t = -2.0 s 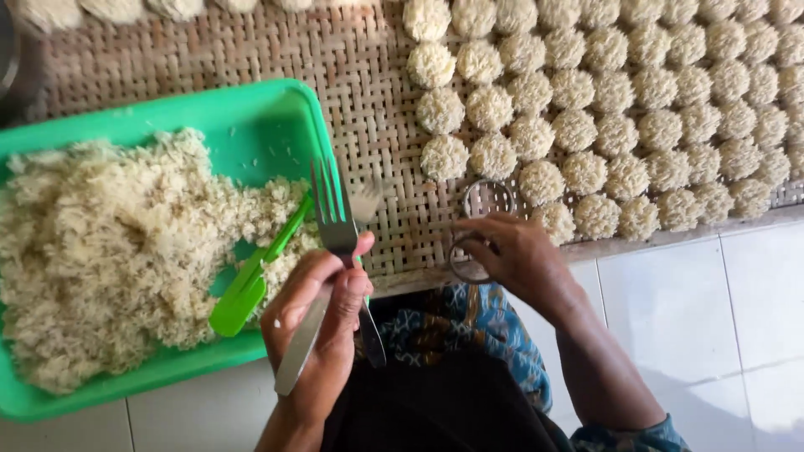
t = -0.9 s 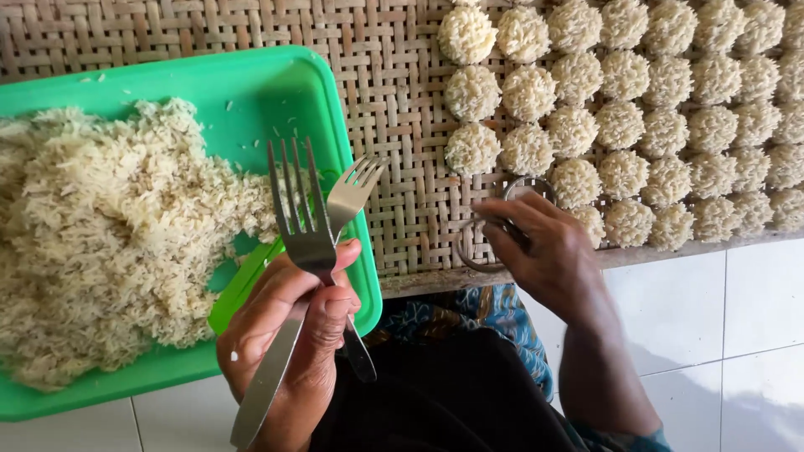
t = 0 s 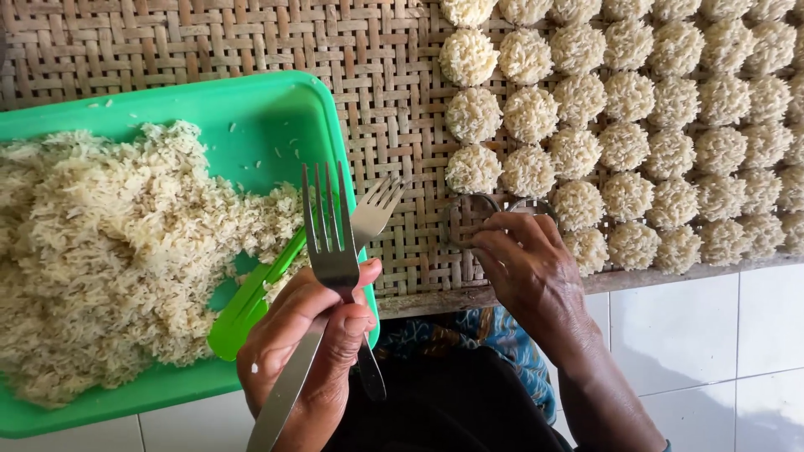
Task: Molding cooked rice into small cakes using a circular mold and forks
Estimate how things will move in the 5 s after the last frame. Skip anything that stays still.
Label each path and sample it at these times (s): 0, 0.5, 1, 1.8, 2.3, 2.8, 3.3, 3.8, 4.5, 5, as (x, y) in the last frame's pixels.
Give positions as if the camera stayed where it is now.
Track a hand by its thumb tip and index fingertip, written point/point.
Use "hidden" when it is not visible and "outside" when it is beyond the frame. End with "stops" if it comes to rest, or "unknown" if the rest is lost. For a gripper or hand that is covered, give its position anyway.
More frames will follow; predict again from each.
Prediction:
metal fork: (344, 289) (345, 350) (364, 341) (354, 265) (361, 252) (366, 281) (365, 282) (374, 312) stops
metal fork: (322, 316) (319, 382) (334, 372) (330, 286) (339, 271) (341, 305) (344, 304) (347, 338) (357, 337) (356, 335)
left hand: (371, 313)/(372, 281) (368, 385)/(373, 343) (384, 368)/(378, 346) (367, 278)/(370, 271) (375, 270)/(378, 259) (386, 305)/(389, 289) (386, 308)/(387, 297) (393, 337)/(397, 296) (398, 337)/(401, 302) (400, 337)/(402, 326)
right hand: (479, 252)/(479, 245) (506, 201)/(513, 188) (449, 192)/(448, 185) (435, 172)/(443, 182) (481, 256)/(473, 249) (424, 335)/(410, 318) (413, 353)/(396, 334) (483, 274)/(470, 256) (520, 261)/(526, 249) (523, 251)/(529, 243)

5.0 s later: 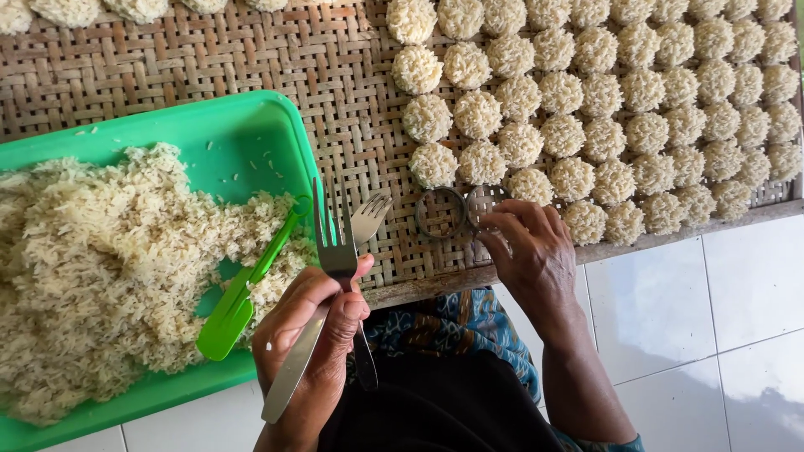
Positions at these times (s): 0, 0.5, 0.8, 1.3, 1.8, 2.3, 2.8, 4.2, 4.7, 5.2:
metal fork: (345, 282) (332, 284) (322, 286) (241, 301) (158, 355) (172, 351) (168, 348) (165, 349) (170, 348) (175, 344)
metal fork: (327, 304) (312, 308) (301, 313) (232, 327) (152, 366) (173, 353) stops
small clump of cooked rice: hidden hidden hidden hidden hidden hidden hidden (465, 207) (482, 213) (479, 212)
left hand: (364, 299)/(368, 294) (350, 299)/(353, 301) (341, 302)/(343, 270) (257, 313)/(255, 277) (170, 356)/(159, 323) (186, 352)/(176, 322) (183, 348)/(171, 320) (186, 349)/(174, 320) (189, 349)/(177, 319) (194, 342)/(179, 316)
right hand: (482, 232)/(486, 224) (453, 232)/(455, 227) (454, 238)/(455, 233) (344, 221)/(335, 210) (186, 262)/(144, 220) (199, 222)/(173, 204) (211, 240)/(172, 213) (463, 220)/(439, 191) (502, 215)/(488, 205) (415, 205)/(402, 192)

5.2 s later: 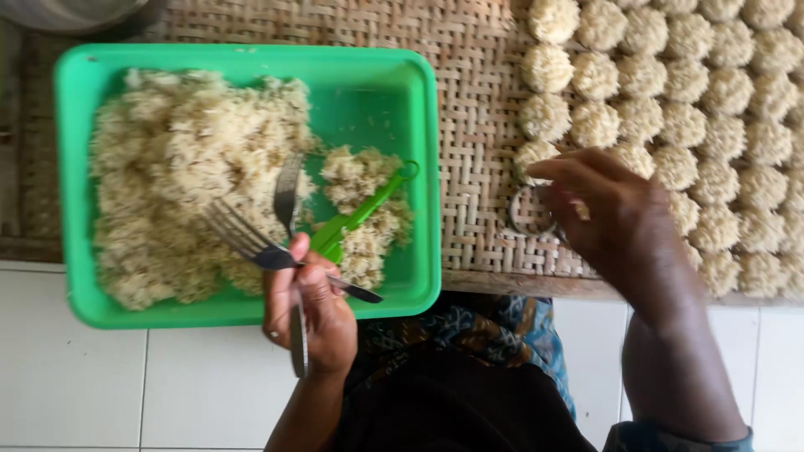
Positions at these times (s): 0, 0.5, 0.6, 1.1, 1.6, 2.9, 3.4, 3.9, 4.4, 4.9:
metal fork: (295, 264) (284, 263) (287, 264) (288, 268) (288, 266) (388, 287) (535, 280) (745, 313) (673, 282) (667, 276)
metal fork: (293, 266) (288, 263) (289, 265) (291, 269) (290, 265) (398, 278) (537, 274) (538, 260) (543, 259) (560, 266)
small clump of cooked rice: hidden hidden hidden hidden (507, 175) (554, 208) stops
left hand: (311, 267)/(303, 240) (301, 266)/(294, 239) (300, 267)/(294, 241) (305, 271)/(292, 243) (305, 267)/(294, 240) (417, 295)/(415, 281) (566, 286)/(559, 275) (552, 264)/(561, 266) (557, 267)/(568, 246) (571, 269)/(592, 254)
right hand: (542, 192)/(533, 176) (321, 201)/(327, 161) (333, 178)/(335, 177) (367, 184)/(357, 175) (495, 204)/(483, 174) (508, 375)/(479, 343) (560, 328)/(556, 314) outside (696, 307)/(704, 298) (690, 291)/(678, 281)

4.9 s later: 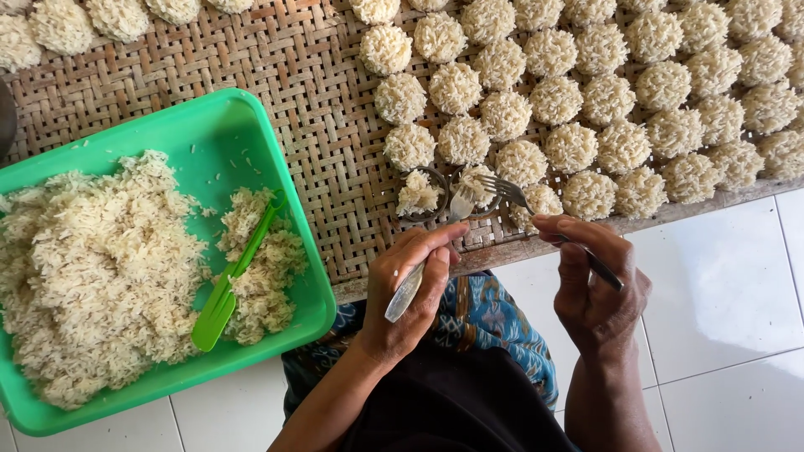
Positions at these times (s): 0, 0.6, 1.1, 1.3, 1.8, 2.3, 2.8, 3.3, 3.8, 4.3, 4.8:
metal fork: (548, 226) (551, 223) (545, 211) (551, 207) (551, 208) (547, 225) (554, 221) (548, 221) (547, 206) (546, 222) (545, 222)
metal fork: (433, 249) (432, 243) (422, 235) (426, 229) (424, 238) (412, 238) (425, 239) (419, 234) (416, 234) (387, 234) (389, 236)
left hand: (443, 249)/(466, 225) (442, 241)/(467, 224) (433, 237)/(460, 218) (435, 232)/(459, 214) (432, 241)/(459, 228) (423, 243)/(449, 231) (433, 249)/(457, 235) (429, 240)/(451, 229) (426, 242)/(448, 229) (395, 240)/(418, 226) (399, 238)/(422, 227)
right hand: (570, 236)/(564, 227) (573, 229)/(565, 221) (567, 221)/(560, 219) (571, 227)/(560, 223) (574, 221)/(563, 223) (568, 236)/(567, 230) (573, 232)/(570, 229) (566, 231)/(565, 228) (567, 219)/(567, 215) (568, 232)/(567, 226) (564, 230)/(566, 224)

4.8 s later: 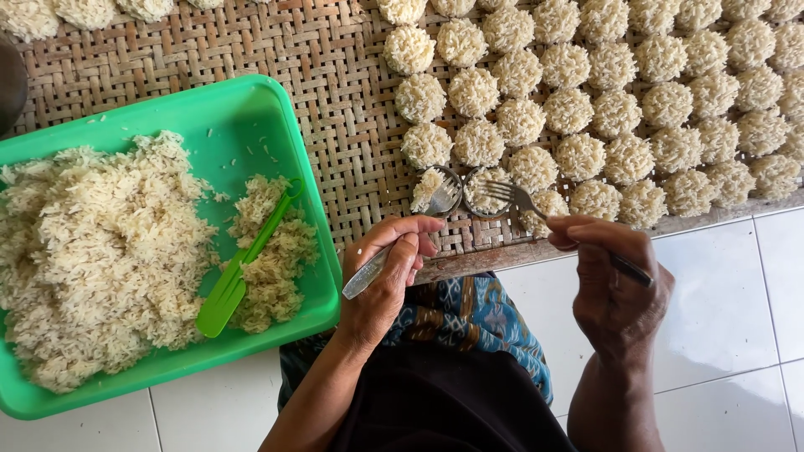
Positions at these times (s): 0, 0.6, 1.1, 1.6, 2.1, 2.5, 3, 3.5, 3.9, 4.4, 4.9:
metal fork: (560, 229) (548, 220) (576, 217) (551, 212) (541, 212) (562, 201) (551, 205) (568, 217) (571, 218) (515, 220) (494, 213)
metal fork: (404, 236) (402, 237) (438, 234) (434, 219) (443, 228) (439, 228) (431, 229) (428, 232) (419, 232) (379, 251) (389, 250)
left hand: (415, 238)/(438, 228) (409, 239)/(435, 228) (448, 244)/(470, 230) (441, 222)/(466, 210) (457, 234)/(482, 222) (453, 231)/(475, 220) (441, 234)/(464, 220) (442, 238)/(465, 225) (432, 240)/(453, 225) (384, 253)/(410, 238) (396, 254)/(423, 239)
right hand: (579, 237)/(581, 231) (565, 219)/(554, 225) (600, 227)/(600, 222) (562, 212)/(552, 217) (554, 226)/(550, 225) (569, 218)/(569, 219) (565, 218)/(566, 219) (589, 225)/(588, 221) (592, 227)/(592, 221) (536, 217)/(534, 220) (516, 216)/(512, 214)

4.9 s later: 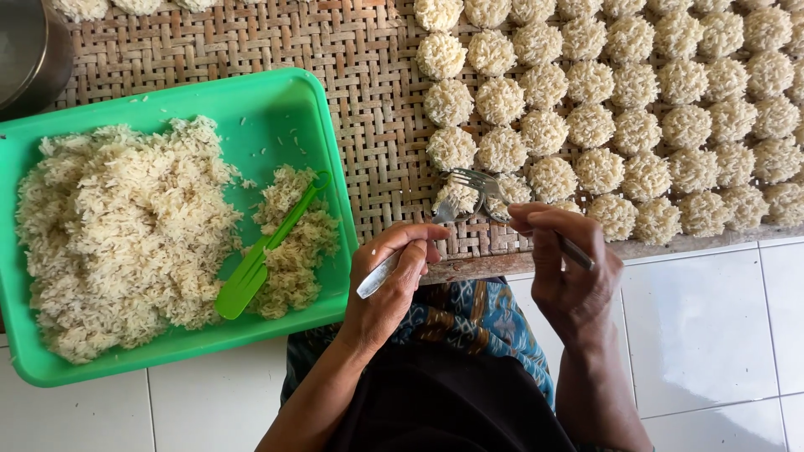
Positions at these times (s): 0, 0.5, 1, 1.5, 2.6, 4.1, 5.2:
metal fork: (519, 213) (539, 216) (520, 215) (520, 216) (516, 215) (529, 228) (548, 228)
metal fork: (412, 242) (417, 227) (401, 224) (386, 242) (404, 230) (399, 243) (408, 236)
left hand: (419, 247)/(445, 234) (424, 227)/(451, 214) (407, 226)/(435, 209) (393, 246)/(419, 231) (414, 231)/(440, 218) (404, 246)/(432, 233) (415, 238)/(442, 226)
right hand: (540, 217)/(536, 215) (563, 226)/(553, 229) (539, 221)/(529, 229) (543, 218)/(536, 223) (538, 213)/(531, 218) (551, 224)/(544, 233) (567, 228)/(556, 234)

